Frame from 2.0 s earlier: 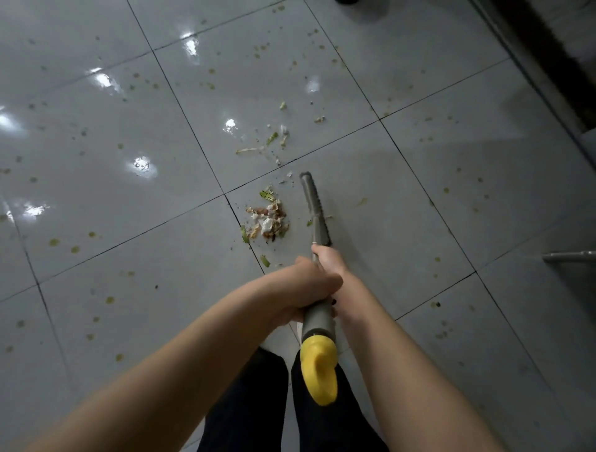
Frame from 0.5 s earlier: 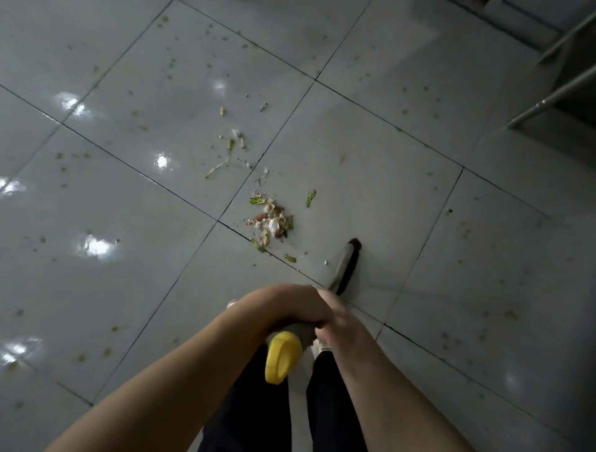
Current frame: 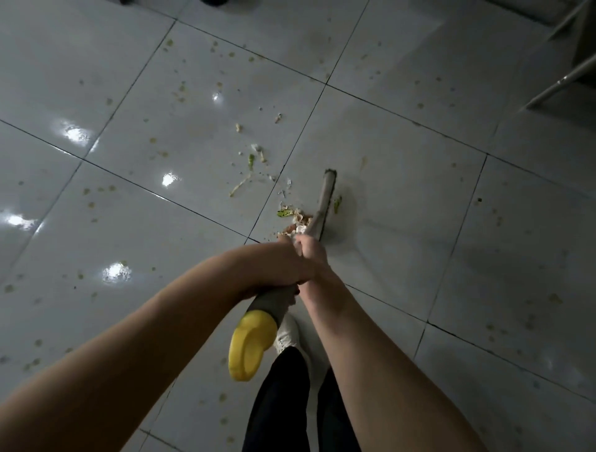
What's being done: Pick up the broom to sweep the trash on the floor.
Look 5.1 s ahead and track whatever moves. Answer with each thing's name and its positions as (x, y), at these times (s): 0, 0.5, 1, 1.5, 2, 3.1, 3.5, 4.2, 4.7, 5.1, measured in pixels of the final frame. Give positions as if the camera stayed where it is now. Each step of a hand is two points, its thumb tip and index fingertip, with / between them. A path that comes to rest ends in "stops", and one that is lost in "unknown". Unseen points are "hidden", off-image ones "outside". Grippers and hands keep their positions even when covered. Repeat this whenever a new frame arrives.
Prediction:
grey broom with yellow loop cap: hidden (326, 189) (287, 129) (220, 86) (233, 107) (282, 117) (264, 118) (320, 199) (258, 203) (321, 219)

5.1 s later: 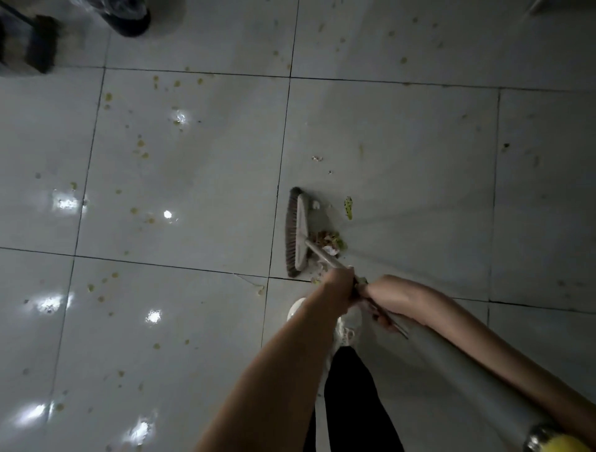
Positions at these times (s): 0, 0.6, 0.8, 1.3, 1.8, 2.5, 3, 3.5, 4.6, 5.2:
grey broom with yellow loop cap: (354, 281) (341, 207) (359, 220) (354, 236) (319, 175) (325, 273) (288, 339) (371, 339) (303, 369) (354, 337)
left hand: (352, 269)/(360, 275) (338, 195)/(341, 204) (358, 215)/(359, 224) (354, 224)/(356, 236) (319, 167)/(317, 174) (333, 267)/(342, 286) (291, 327)/(303, 343) (360, 325)/(384, 336) (291, 352)/(311, 361) (345, 322)/(367, 332)
right hand: (357, 289)/(366, 306) (339, 202)/(343, 216) (358, 216)/(362, 234) (353, 231)/(357, 255) (313, 166)/(309, 176) (324, 279)/(324, 313) (298, 342)/(303, 367) (370, 343)/(391, 369) (301, 371)/(317, 395) (350, 343)/(374, 368)

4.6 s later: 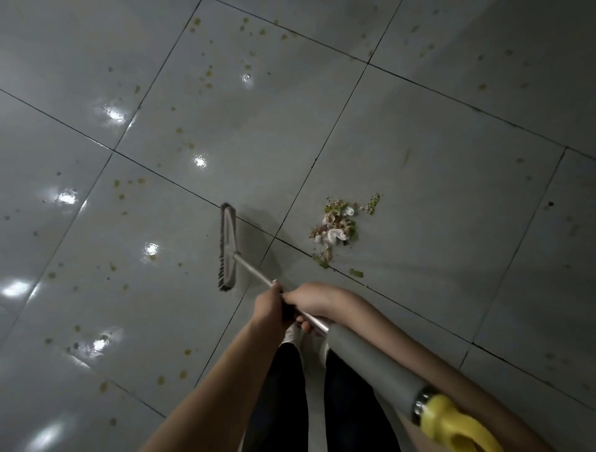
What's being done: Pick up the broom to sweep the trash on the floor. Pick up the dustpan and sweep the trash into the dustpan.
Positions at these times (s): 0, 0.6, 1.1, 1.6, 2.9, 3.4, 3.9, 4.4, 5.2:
grey broom with yellow loop cap: (284, 294) (341, 285) (317, 281) (402, 252) hidden hidden hidden hidden outside
left hand: (278, 282)/(293, 295) (337, 274)/(353, 288) (313, 273)/(325, 287) (381, 232)/(396, 250) unknown
right hand: (283, 293)/(291, 313) (336, 287)/(350, 310) (316, 281)/(323, 303) (390, 238)/(405, 267) unknown

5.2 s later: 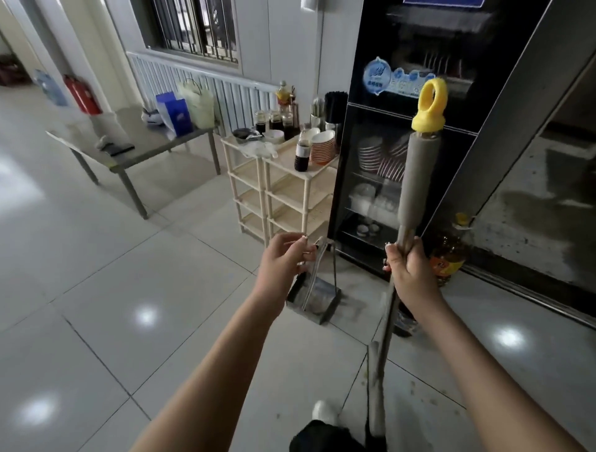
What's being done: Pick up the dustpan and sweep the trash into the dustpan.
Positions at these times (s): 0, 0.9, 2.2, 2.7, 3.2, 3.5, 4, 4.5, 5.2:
grey broom with yellow loop cap: (399, 270) (375, 199) (360, 212) (375, 213) (428, 220) (480, 243) outside outside hidden
long-handled metal dustpan: (314, 291) (314, 291) (315, 291) (320, 292) (346, 288) (376, 296) (436, 351) outside outside
left hand: (302, 238)/(305, 237) (331, 204)/(332, 202) (327, 250)/(325, 252) (333, 234)/(332, 237) (382, 218)/(377, 221) (426, 222)/(420, 222) (543, 288)/(527, 286) outside unknown
right hand: (386, 244)/(388, 248) (367, 190)/(372, 193) (353, 209)/(357, 214) (368, 207)/(372, 216) (428, 208)/(431, 214) (490, 229)/(488, 235) outside outside unknown

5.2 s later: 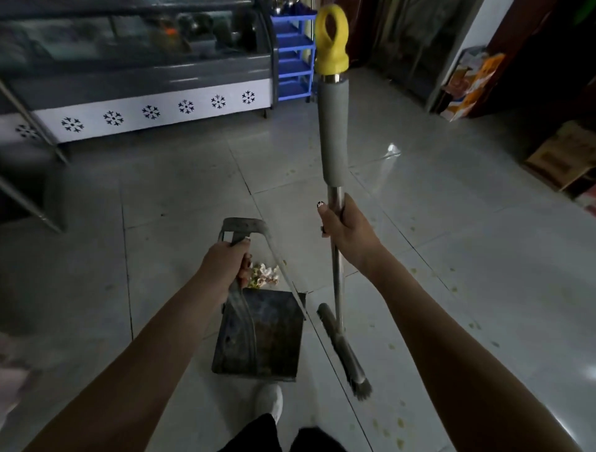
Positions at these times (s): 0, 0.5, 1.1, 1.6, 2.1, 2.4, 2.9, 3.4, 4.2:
grey broom with yellow loop cap: (336, 224) (338, 133) (301, 105) (267, 117) (260, 146) (259, 165) (265, 192) (268, 196) (268, 201)
long-handled metal dustpan: (258, 322) (282, 220) (296, 179) (282, 167) (301, 177) (308, 190) (311, 228) (307, 243) (302, 249)
left hand: (249, 240)/(249, 257) (267, 173)/(267, 181) (269, 162)/(274, 165) (264, 163)/(270, 162) (286, 183)/(293, 179) (301, 200)/(307, 195) (311, 228)/(313, 229) (306, 242)/(310, 241) (301, 251)/(304, 253)
right hand: (320, 202)/(325, 212) (323, 122)/(331, 128) (289, 104)/(293, 103) (262, 123)/(269, 118) (258, 147)/(260, 146) (261, 168)/(253, 170) (267, 192)/(263, 197) (271, 201)/(273, 198) (267, 203)/(268, 206)

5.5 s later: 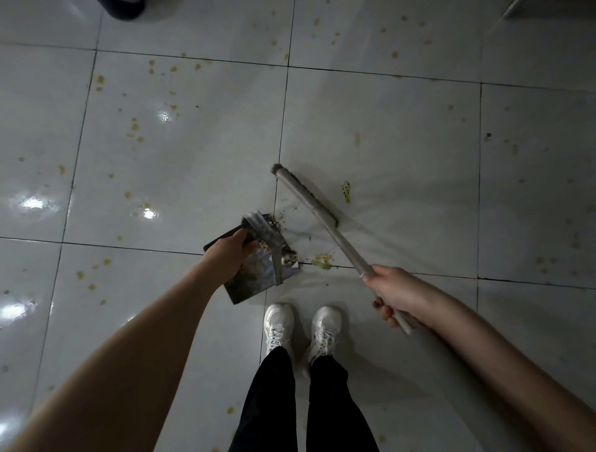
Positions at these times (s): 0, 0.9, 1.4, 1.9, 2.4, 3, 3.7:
grey broom with yellow loop cap: (371, 275) (318, 291) (346, 283) (367, 295) (318, 310) (295, 340) (317, 279)
long-handled metal dustpan: (254, 261) (246, 264) (245, 274) (245, 282) (222, 295) (216, 310) (208, 320)
pile of food scraps: (279, 248) (264, 254) (263, 255) (265, 253) (250, 255) (242, 267) (232, 301)
left hand: (256, 242)/(246, 246) (234, 255)/(225, 260) (235, 288)/(227, 272) (215, 309)/(202, 310) (215, 358)/(203, 357) (205, 422)/(199, 410) (197, 337)/(197, 317)
right hand: (364, 272)/(355, 273) (313, 288)/(308, 293) (338, 279)/(327, 282) (354, 286)/(345, 293) (304, 304)/(299, 311) (281, 336)/(276, 332) (307, 278)/(307, 275)

